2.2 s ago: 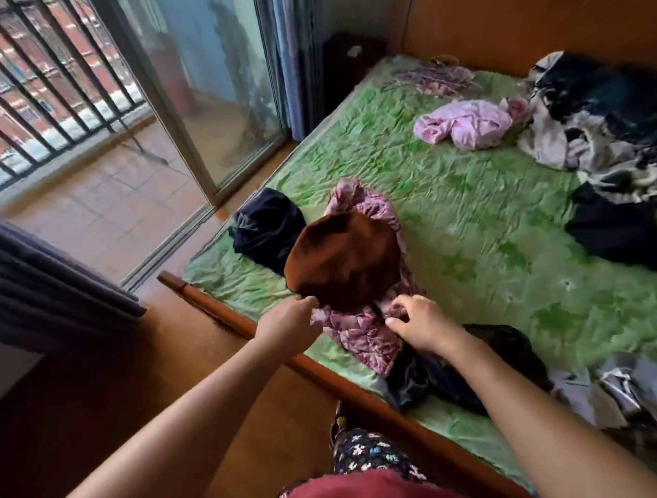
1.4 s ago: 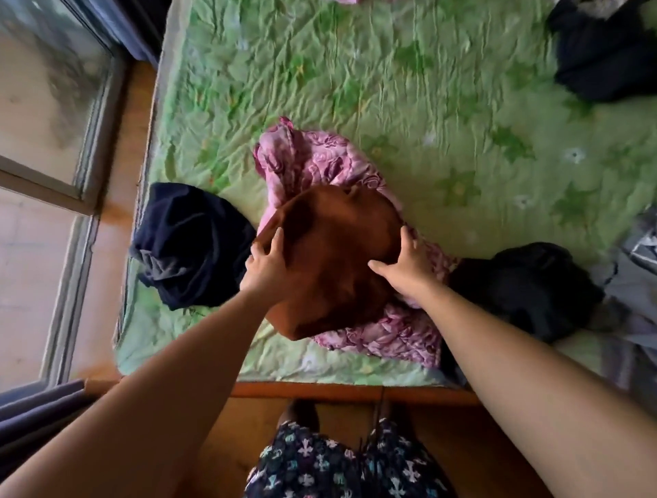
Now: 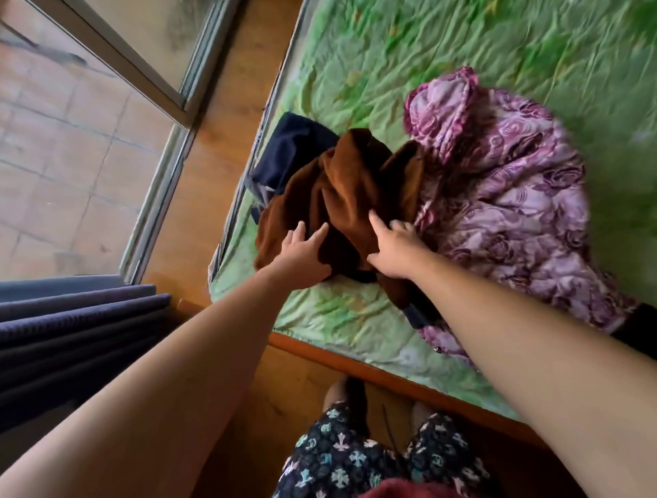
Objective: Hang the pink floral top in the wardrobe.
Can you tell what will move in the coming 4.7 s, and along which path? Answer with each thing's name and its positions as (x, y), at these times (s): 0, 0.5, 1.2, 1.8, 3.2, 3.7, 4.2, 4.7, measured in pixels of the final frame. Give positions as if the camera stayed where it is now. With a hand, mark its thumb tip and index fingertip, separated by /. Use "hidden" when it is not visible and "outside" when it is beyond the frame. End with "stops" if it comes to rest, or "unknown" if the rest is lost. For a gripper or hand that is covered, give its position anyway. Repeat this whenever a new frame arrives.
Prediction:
brown fleece garment: (339, 211) (422, 218) stops
pink floral quilted top: (508, 205) (504, 229) (502, 237) outside (600, 260) (608, 251) (604, 249) (606, 263)
left hand: (327, 269)/(323, 224) (442, 260)/(459, 216) (463, 265)/(475, 239) outside (518, 278)/(533, 242) (539, 262)/(534, 257) (649, 347)/(650, 337) (557, 219)/(580, 161)
right hand: (368, 255)/(374, 209) (513, 280)/(531, 238) (559, 294)/(564, 279) outside outside (654, 304)/(631, 282) (610, 271)/(620, 265) outside

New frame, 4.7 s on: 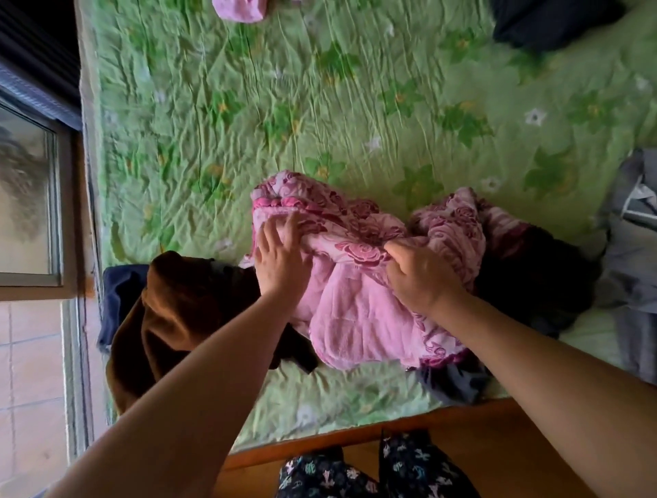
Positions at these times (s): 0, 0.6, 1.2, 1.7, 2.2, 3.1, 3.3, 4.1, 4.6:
pink floral quilted top: (354, 277) (431, 282) hidden hidden hidden hidden hidden hidden hidden
left hand: (310, 261)/(291, 217) (302, 185)/(312, 135) unknown
right hand: (391, 256)/(386, 252) (618, 203)/(614, 164) unknown

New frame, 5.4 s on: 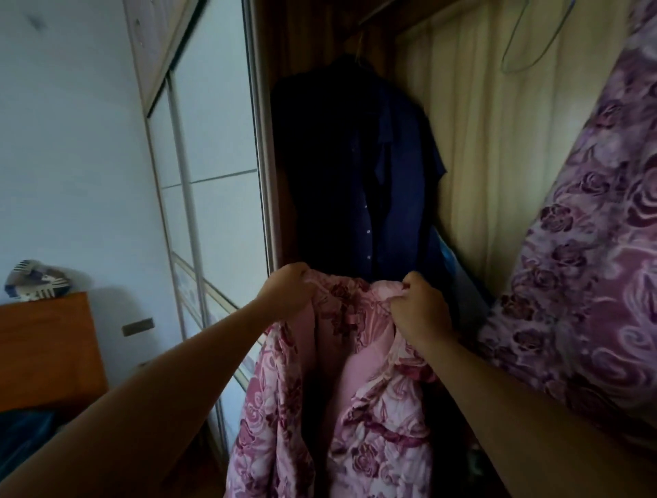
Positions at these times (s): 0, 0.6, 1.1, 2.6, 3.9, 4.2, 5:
pink floral quilted top: (339, 390) (392, 275) (431, 279) (420, 268) (420, 268) (405, 330) (413, 328)
blue wire hanger: (536, 36) (536, 36) (536, 36) (528, 11) (444, 196) (412, 247) (444, 273)
left hand: (309, 282)/(311, 284) (386, 189)/(389, 192) (410, 211)/(417, 196) (438, 130)/(446, 112) (426, 156)/(428, 159) (418, 210)/(408, 218) (438, 234)/(431, 244)
right hand: (399, 297)/(401, 294) (469, 186)/(472, 184) (520, 209)/(532, 203) outside (557, 161)/(537, 183) (475, 318)/(490, 315) (519, 250)/(515, 243)

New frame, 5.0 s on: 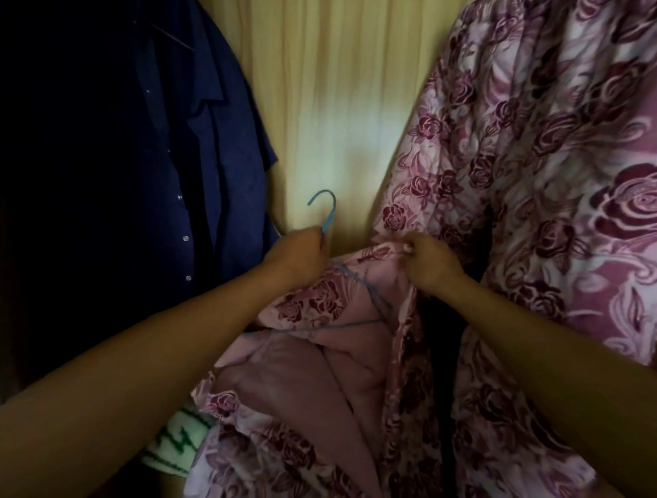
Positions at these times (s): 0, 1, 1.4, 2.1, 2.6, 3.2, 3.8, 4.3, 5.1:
pink floral quilted top: (323, 380) (324, 387) (325, 399) (334, 374) (326, 351) (353, 270) (373, 136) (471, 75) (441, 110)
blue wire hanger: (323, 287) (322, 296) (320, 301) (352, 287) (349, 247) (343, 132) outside outside outside
left hand: (323, 241)/(317, 255) (330, 253)/(336, 251) (296, 260)/(290, 256) (266, 260)/(261, 228) (234, 229)/(234, 211) (310, 177)/(297, 140) (325, 35)/(314, 12) outside (386, 18)/outside
right hand: (406, 253)/(396, 246) (355, 261)/(368, 270) (362, 305)/(355, 272) (405, 285)/(398, 249) (411, 231)/(400, 205) (390, 150)/(402, 127) (432, 18)/(458, 1) outside outside

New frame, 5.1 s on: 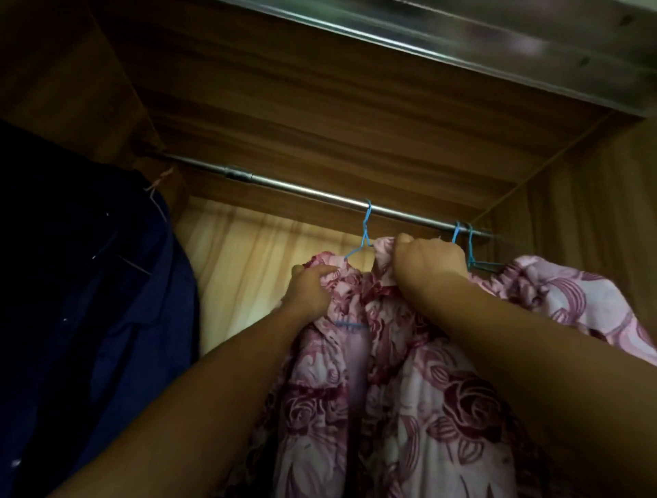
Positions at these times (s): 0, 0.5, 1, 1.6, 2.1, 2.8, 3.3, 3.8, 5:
pink floral quilted top: (375, 390) (365, 403) (355, 385) (343, 422) outside outside outside hidden hidden
left hand: (328, 291)/(334, 270) (333, 305)/(312, 273) (346, 285)/(341, 251) (313, 382)/(300, 320) outside unknown
right hand: (407, 251)/(409, 243) (398, 272)/(393, 253) (370, 248)/(369, 247) (331, 392)/(333, 362) outside outside unknown

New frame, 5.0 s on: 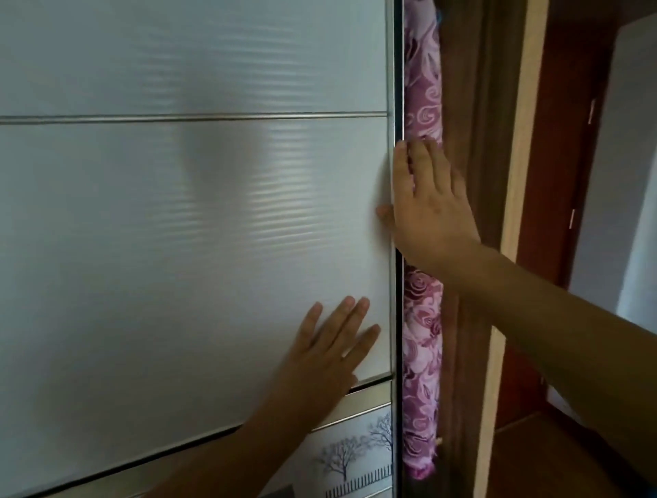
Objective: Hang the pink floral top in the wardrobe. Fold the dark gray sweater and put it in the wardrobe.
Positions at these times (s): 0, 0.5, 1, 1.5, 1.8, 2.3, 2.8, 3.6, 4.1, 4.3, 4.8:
white sliding wardrobe door: (195, 267) (275, 257) (300, 252) (268, 304) stops
left hand: (352, 381)/(368, 321) (414, 352)/(426, 299) (440, 346)/(452, 295) (408, 387)/(409, 357) outside/(255, 489) outside outside outside outside outside outside
right hand: (386, 202)/(407, 144) (440, 246)/(453, 165) (463, 243)/(484, 168) (440, 311)/(442, 269) (343, 465)/(347, 435) outside outside outside outside outside outside

